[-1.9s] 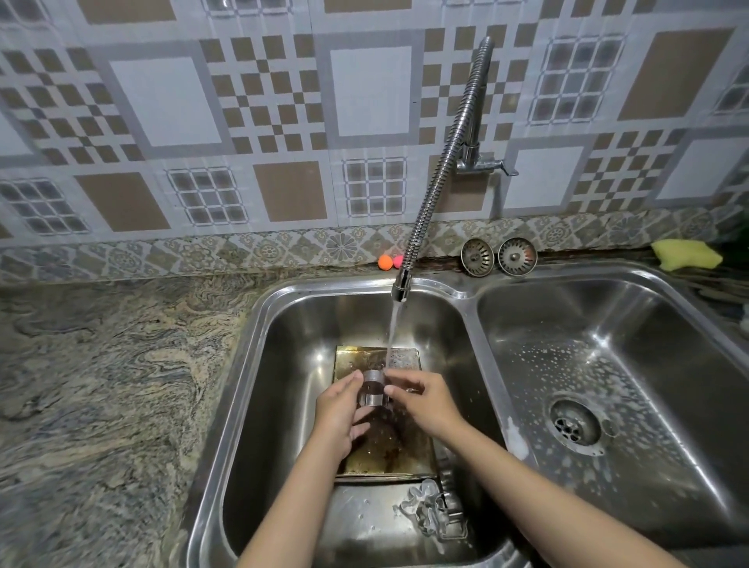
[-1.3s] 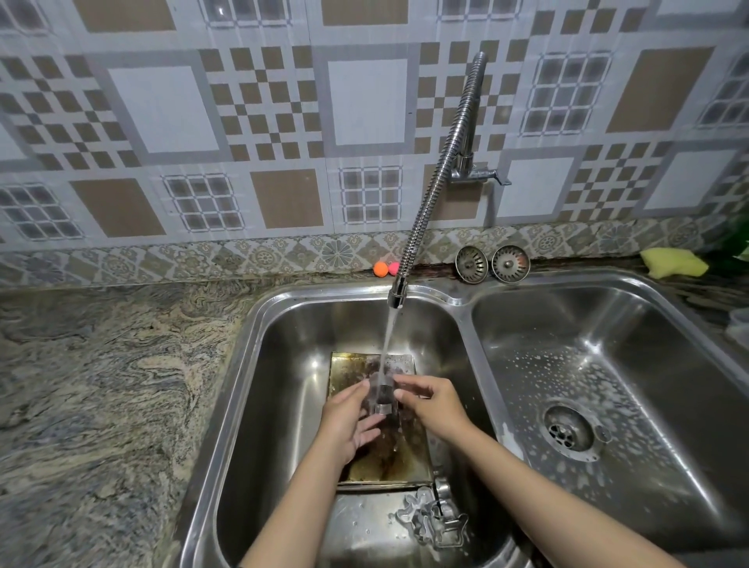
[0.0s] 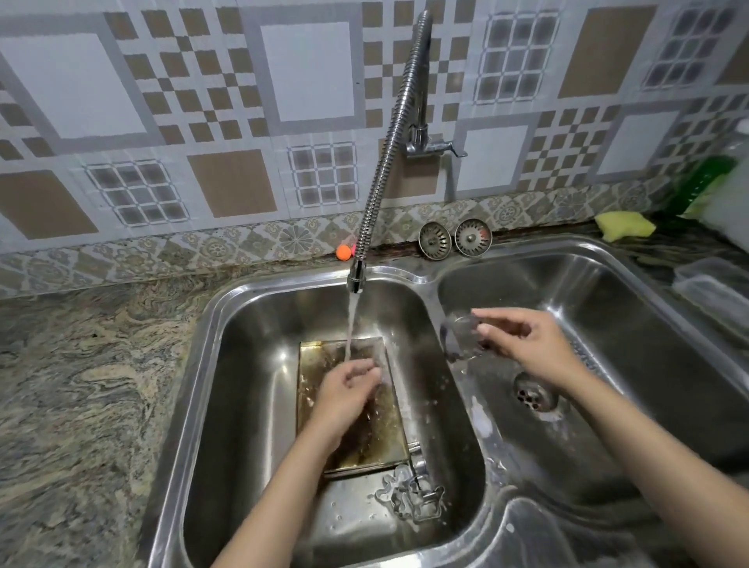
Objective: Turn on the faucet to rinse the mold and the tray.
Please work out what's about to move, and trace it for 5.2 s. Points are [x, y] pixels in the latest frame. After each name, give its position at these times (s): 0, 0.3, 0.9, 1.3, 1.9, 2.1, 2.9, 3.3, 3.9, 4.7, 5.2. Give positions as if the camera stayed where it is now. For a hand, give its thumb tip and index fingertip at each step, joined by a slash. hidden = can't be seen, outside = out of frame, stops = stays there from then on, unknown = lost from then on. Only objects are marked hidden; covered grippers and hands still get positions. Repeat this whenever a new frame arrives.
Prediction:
large round metal cookie cutter: [461, 335] [532, 443] [527, 463] stops
shaped metal cookie cutter: [421, 474] [421, 474] [425, 463] [413, 417] [365, 359] [373, 359] [325, 366] [346, 361] [359, 356] [320, 353] [506, 379]
left hand: [378, 369]/[378, 362] [425, 468]/[426, 438] [417, 461]/[423, 457] [395, 418]/[395, 408] [347, 359]/[350, 344] [352, 362]/[358, 349] [303, 375]/[307, 361] [323, 366]/[327, 355] [336, 358]/[342, 349] [296, 359]/[297, 345] [420, 498]/[437, 459]
right hand: [480, 333]/[472, 314] [539, 422]/[529, 422] [518, 421]/[509, 417] [457, 379]/[447, 371] [382, 367]/[381, 348] [394, 364]/[391, 348] [347, 367]/[345, 351] [366, 358]/[364, 340] [379, 354]/[377, 338] [348, 351]/[346, 337] [532, 373]/[526, 361]

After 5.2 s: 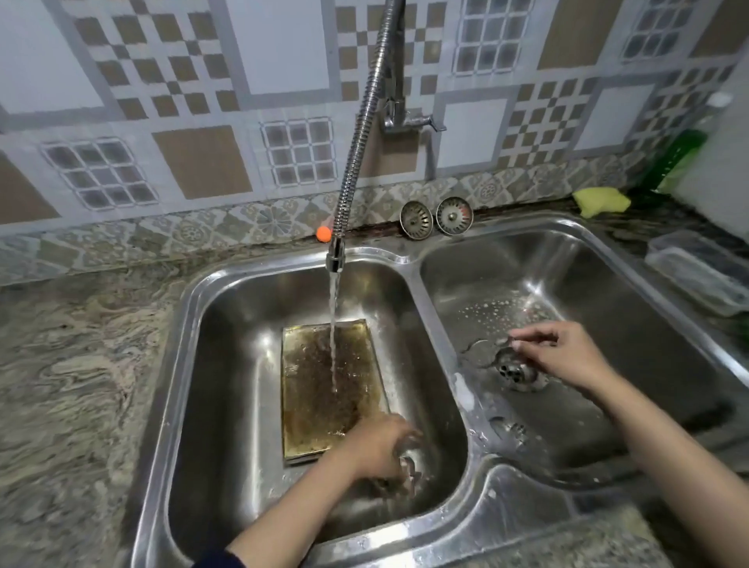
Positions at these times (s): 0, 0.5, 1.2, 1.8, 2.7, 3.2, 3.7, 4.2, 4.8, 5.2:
shaped metal cookie cutter: [487, 353] [521, 410] hidden hidden hidden hidden hidden hidden hidden hidden
small round metal cookie cutter: [405, 471] [411, 474] [353, 335] [340, 335] [342, 331] [336, 346] [349, 353] [322, 350] [424, 320] [520, 429]
left hand: [406, 471]/[422, 433] [403, 487]/[424, 451] [345, 327]/[347, 317] [324, 333]/[335, 319] [325, 330]/[331, 313] [322, 347]/[322, 335] [333, 350]/[339, 346] [306, 357]/[312, 340] [375, 409]/[379, 388] [384, 474]/[409, 446]
right hand: [512, 346]/[507, 334] [524, 410]/[522, 414] [369, 336]/[360, 317] [355, 333]/[350, 316] [357, 329]/[351, 316] [350, 336]/[345, 334] [358, 336]/[355, 341] [338, 354]/[335, 342] [437, 318]/[430, 300] [527, 430]/[528, 438]

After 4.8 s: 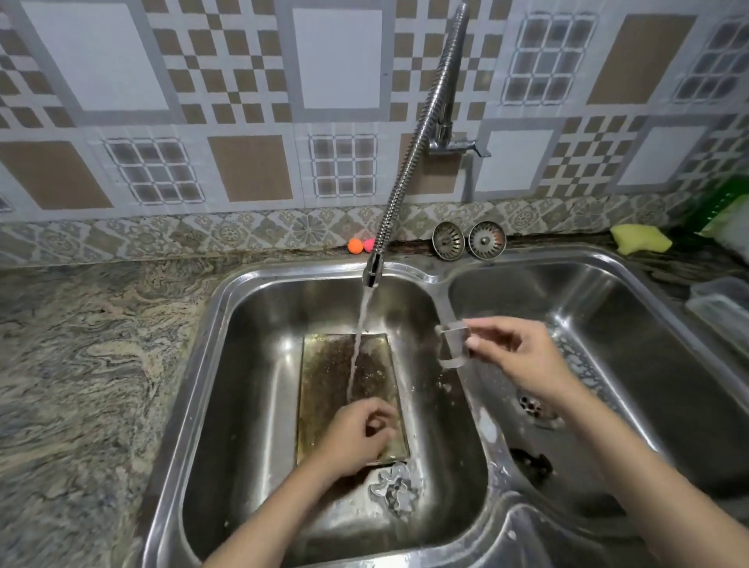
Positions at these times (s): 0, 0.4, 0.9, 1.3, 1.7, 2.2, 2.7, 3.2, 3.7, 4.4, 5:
small round metal cookie cutter: [453, 344] [541, 468] hidden hidden hidden hidden hidden hidden hidden hidden hidden
flower-shaped metal cookie cutter: [399, 491] [411, 498] [411, 430] [377, 368] [359, 352] [349, 359] [374, 351] [353, 356] [335, 361] [523, 419] [543, 471]
gingerbread man metal cookie cutter: [386, 487] [386, 487] [386, 487] [386, 487] [386, 487] [386, 487] [386, 487] [386, 487] [386, 487] [408, 457] [427, 430]
left hand: [393, 430]/[398, 408] [395, 497]/[422, 471] [420, 453]/[427, 407] [379, 384]/[364, 359] [351, 351]/[355, 341] [339, 359]/[340, 347] [361, 353]/[366, 343] [341, 355]/[346, 345] [319, 361]/[325, 351] [398, 503]/[426, 475] [431, 434]/[436, 409]
right hand: [467, 344]/[461, 325] [548, 470]/[548, 479] [499, 386]/[495, 381] [390, 375]/[381, 355] [373, 357]/[372, 345] [360, 359]/[359, 345] [387, 353]/[386, 340] [367, 355]/[367, 342] [346, 357]/[348, 346] [534, 410]/[530, 404] [524, 388]/[524, 391]

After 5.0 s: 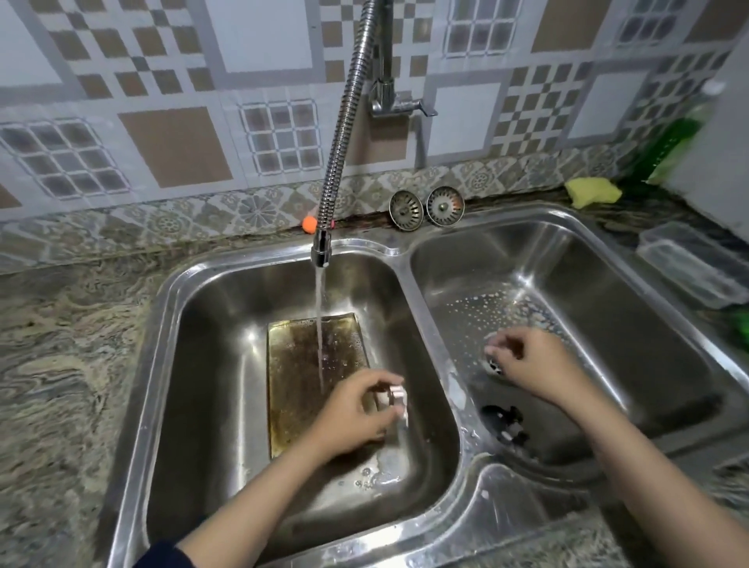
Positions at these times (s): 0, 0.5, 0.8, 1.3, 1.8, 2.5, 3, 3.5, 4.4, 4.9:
gingerbread man metal cookie cutter: [396, 404] [328, 333] [326, 336] [321, 337] [335, 336] [306, 342] [314, 336] [300, 340] [507, 407] hidden
stained metal baking tray: [317, 381] [317, 381] [317, 381] [317, 381] [317, 381] [317, 381] [317, 381] [317, 381] [321, 384] [331, 365]
left hand: [400, 406]/[403, 381] [328, 330]/[324, 319] [313, 332]/[318, 323] [306, 334]/[314, 326] [314, 326]/[322, 318] [289, 334]/[295, 325] [298, 327]/[305, 319] [285, 332]/[291, 321] [282, 403]/[283, 400] [277, 384]/[285, 354]
right hand: [488, 350]/[488, 353] [346, 343]/[343, 326] [344, 332]/[339, 317] [343, 328]/[335, 315] [356, 322]/[349, 312] [326, 328]/[321, 319] [334, 324]/[329, 314] [319, 332]/[320, 322] [519, 395]/[513, 400] [451, 337]/[447, 333]

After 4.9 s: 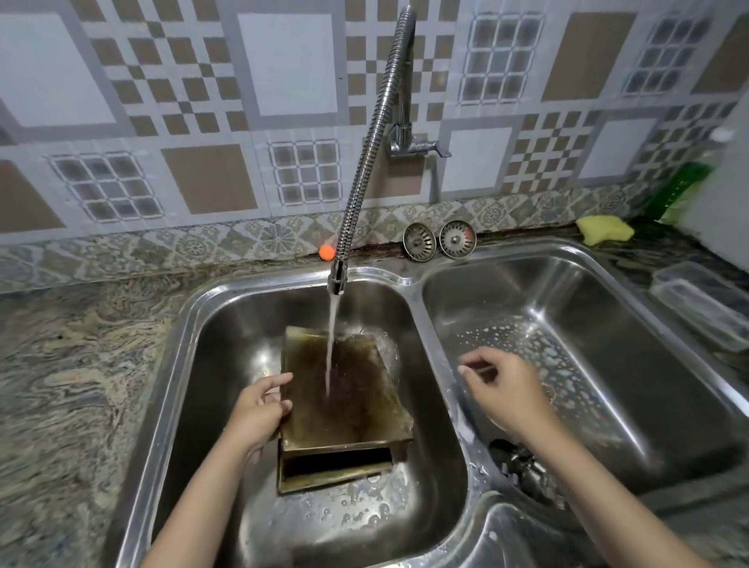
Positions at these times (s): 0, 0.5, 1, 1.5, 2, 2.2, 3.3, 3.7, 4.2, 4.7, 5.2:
stained metal baking tray: [341, 391] [367, 331] [369, 335] [383, 346] [370, 359] [383, 364] [376, 352] [376, 354] [365, 338] [373, 345] [384, 350]
left hand: [287, 407]/[295, 377] [339, 354]/[334, 313] [343, 357]/[337, 316] [339, 370]/[336, 333] [316, 367]/[321, 337] [328, 355]/[335, 327] [327, 360]/[330, 330] [320, 361]/[324, 330] [312, 360]/[312, 329] [325, 331]/[327, 303] [340, 325]/[340, 299]
right hand: [461, 369]/[456, 365] [361, 369]/[364, 334] [370, 329]/[384, 303] [340, 342]/[335, 310] [353, 356]/[352, 324] [362, 337]/[365, 312] [351, 320]/[361, 295] [344, 311]/[361, 287] [320, 349]/[311, 312] [337, 334]/[329, 306] [381, 302]/[394, 300]

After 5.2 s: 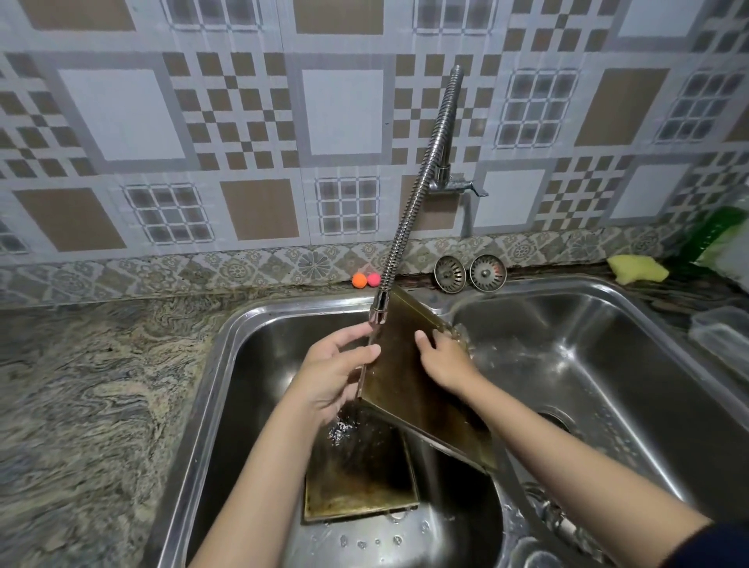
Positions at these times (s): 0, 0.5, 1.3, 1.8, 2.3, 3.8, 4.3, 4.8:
stained metal baking tray: [421, 381] [416, 375] [388, 387] [374, 377] [377, 359] [406, 402] [385, 399] [509, 328]
left hand: [380, 353]/[379, 327] [361, 383]/[363, 352] [344, 384]/[344, 367] [336, 374]/[336, 341] [341, 376]/[331, 340] [352, 398]/[351, 362] [321, 405]/[321, 373] [345, 427]/[341, 418]
right hand: [415, 332]/[426, 330] [368, 355]/[368, 328] [417, 374]/[400, 358] [344, 413]/[336, 383] [354, 432]/[345, 377] [383, 337]/[396, 300] [421, 385]/[419, 352] [553, 323]/[556, 291]

